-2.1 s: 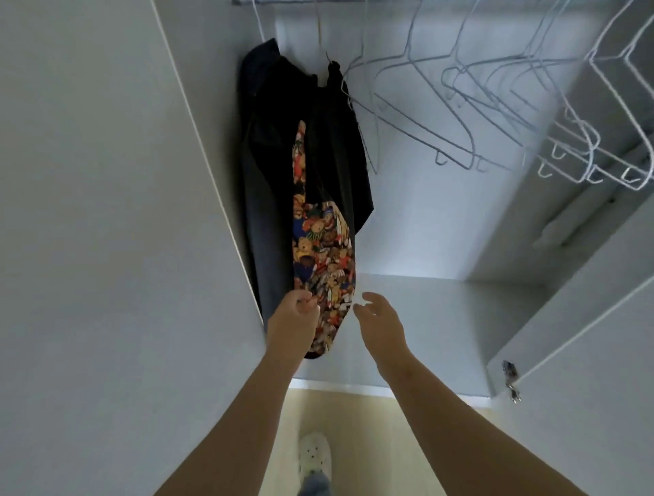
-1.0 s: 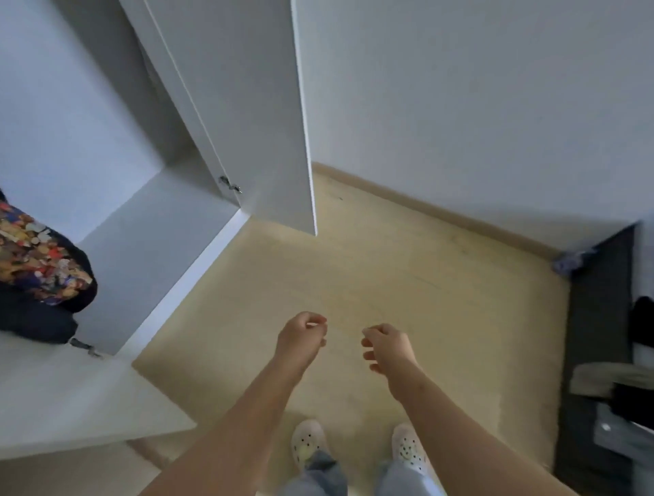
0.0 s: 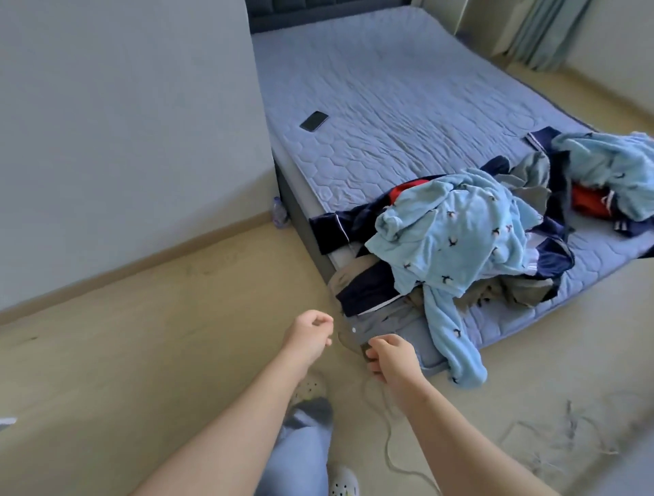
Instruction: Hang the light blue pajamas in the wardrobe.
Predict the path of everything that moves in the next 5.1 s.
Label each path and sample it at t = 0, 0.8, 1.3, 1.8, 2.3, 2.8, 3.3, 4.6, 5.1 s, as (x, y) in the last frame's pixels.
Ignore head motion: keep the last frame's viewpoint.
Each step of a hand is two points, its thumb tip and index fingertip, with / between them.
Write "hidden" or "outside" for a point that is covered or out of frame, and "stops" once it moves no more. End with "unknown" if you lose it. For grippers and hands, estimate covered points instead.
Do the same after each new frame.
light blue fleece pajama top: (455, 240) (455, 240) (455, 240) (452, 241) (456, 251) (449, 276) (443, 269) (20, 221) outside
left hand: (326, 323)/(335, 322) (426, 248)/(436, 250) (457, 230)/(457, 209) (452, 240)/(459, 234) (467, 216)/(448, 203) (468, 260)/(474, 257) (456, 205)/(458, 200) outside unknown
right hand: (374, 347)/(366, 348) (471, 283)/(466, 283) (492, 266)/(487, 266) (497, 222)/(517, 225) (469, 265)/(454, 257) (493, 237)/(506, 243) (480, 224)/(478, 220) unknown

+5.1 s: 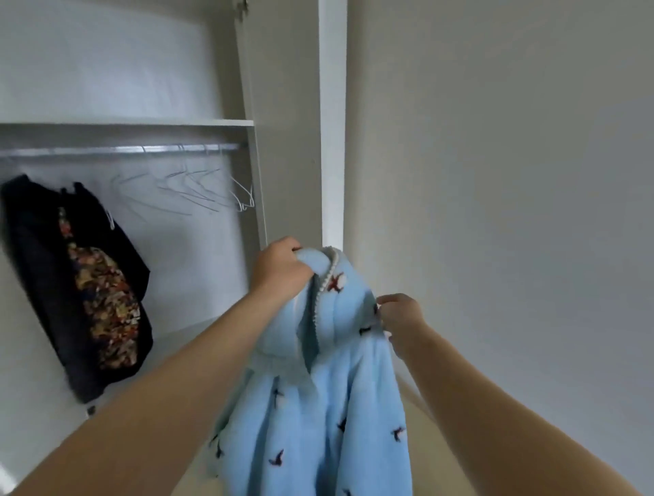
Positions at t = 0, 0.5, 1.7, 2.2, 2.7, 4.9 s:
light blue fleece pajama top: (322, 384) (264, 302) (147, 266) (101, 254) (59, 219) (107, 274)
white clothes hanger: (108, 215) (108, 215) (108, 215) (108, 215) (108, 215) (180, 273)
left hand: (301, 264)/(307, 255) (252, 223)/(247, 217) (84, 231)/(79, 232) (48, 211)/(61, 217) (8, 185)/(35, 185) (75, 236)/(82, 234)
right hand: (383, 314)/(371, 308) (298, 235)/(293, 231) (167, 201)/(163, 210) (122, 222)/(122, 225) (106, 204)/(103, 208) (165, 229)/(159, 233)

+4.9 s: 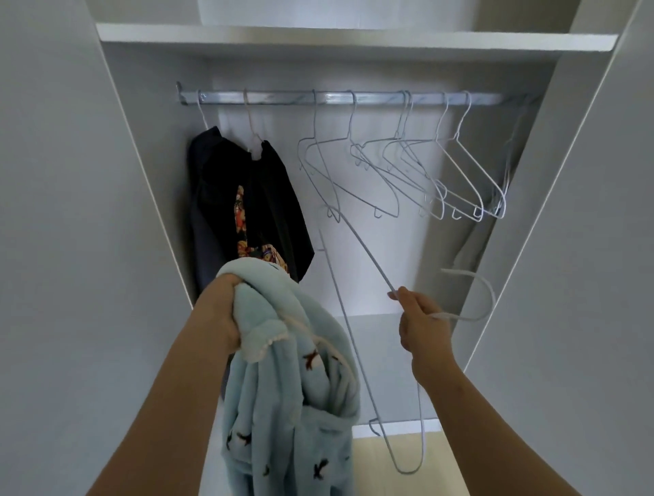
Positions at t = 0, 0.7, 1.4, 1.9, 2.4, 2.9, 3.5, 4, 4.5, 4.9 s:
light blue fleece pajama top: (291, 389) (270, 370) (298, 379) (326, 384) (292, 362) (262, 352) (297, 362) (285, 368) (294, 373) (325, 357)
white clothes hanger: (383, 337) (377, 339) (340, 352) (344, 334) (337, 259) (312, 250) (278, 269) (278, 283) (286, 307) (294, 275)
left hand: (255, 275)/(266, 276) (240, 250)/(236, 261) (316, 270)/(309, 257) (368, 306)/(347, 271) (318, 221)/(291, 203) (280, 205)/(260, 192) (245, 233)/(217, 234) (290, 228)/(270, 224) (295, 269)/(279, 257) (299, 223)/(273, 222)
right hand: (399, 287)/(389, 294) (395, 300)/(407, 325) (353, 297)/(368, 325) (374, 270)/(386, 302) (395, 298)/(402, 312) (356, 335)/(346, 337) (429, 268)/(389, 291) (418, 294)/(424, 308) (434, 256)/(445, 261) (413, 254)/(420, 292)

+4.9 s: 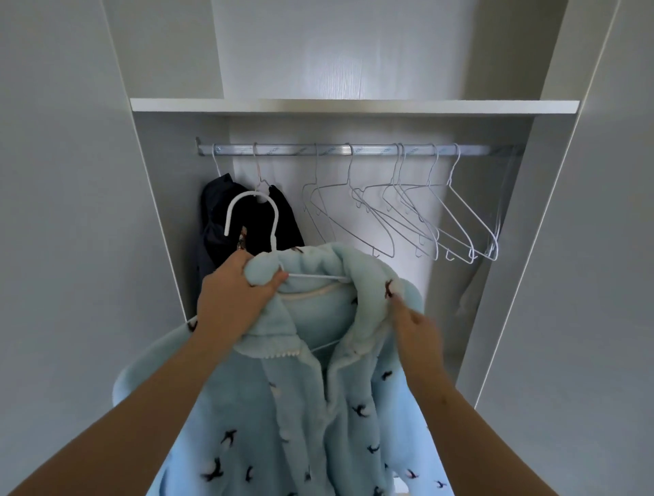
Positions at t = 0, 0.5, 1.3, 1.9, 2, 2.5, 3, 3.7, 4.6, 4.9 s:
light blue fleece pajama top: (301, 394) (312, 397) (348, 413) (339, 413) (341, 418) (385, 425) (384, 379) (306, 284) (310, 262) (306, 267)
white clothes hanger: (281, 312) (317, 317) (358, 340) (372, 342) (375, 345) (440, 354) (392, 312) (289, 205) (286, 186) (284, 188)
left hand: (284, 264)/(261, 263) (330, 289)/(306, 276) (341, 309)/(326, 305) (337, 280)/(322, 307) (341, 281)/(328, 309) (349, 298)/(349, 310) (319, 278)/(324, 285) (264, 204)/(269, 203) (257, 204)/(264, 192) (260, 207)/(262, 193)
right hand: (391, 296)/(397, 332) (349, 276)/(364, 316) (398, 292)/(402, 322) (388, 298)/(389, 290) (373, 324)/(381, 319) (425, 332)/(434, 346) (375, 306)/(374, 307) (291, 206)/(287, 209) (291, 185)/(294, 189) (287, 184)/(296, 194)

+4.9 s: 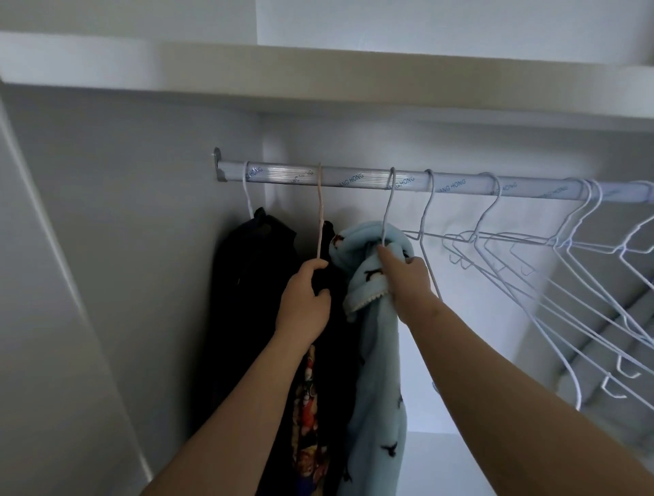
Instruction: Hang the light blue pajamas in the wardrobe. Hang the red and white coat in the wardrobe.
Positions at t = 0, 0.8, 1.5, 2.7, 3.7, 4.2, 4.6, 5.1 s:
light blue fleece pajama top: (374, 358) (372, 430) (372, 430) hidden hidden hidden hidden hidden
white clothes hanger: (380, 261) (454, 333) hidden hidden hidden hidden hidden hidden
left hand: (325, 286)/(330, 258) outside unknown
right hand: (376, 244)/(384, 257) outside unknown

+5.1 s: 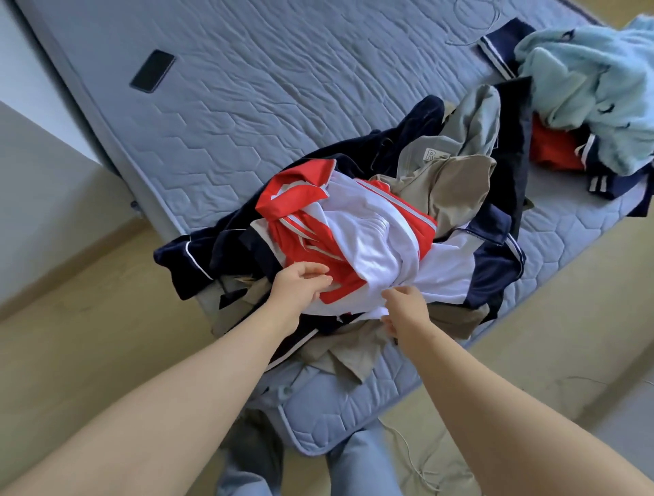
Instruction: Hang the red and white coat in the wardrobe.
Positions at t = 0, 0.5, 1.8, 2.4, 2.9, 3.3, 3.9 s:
red and white zip jacket: (342, 235) (338, 237) (321, 272) (213, 286) (81, 333) (54, 390) outside
left hand: (329, 278)/(329, 271) (304, 278)/(309, 279) (272, 297)/(275, 288) (29, 270)/(98, 321) outside outside unknown
right hand: (385, 293)/(384, 293) (353, 281)/(346, 286) (319, 278)/(323, 295) (176, 291)/(149, 295) outside outside unknown

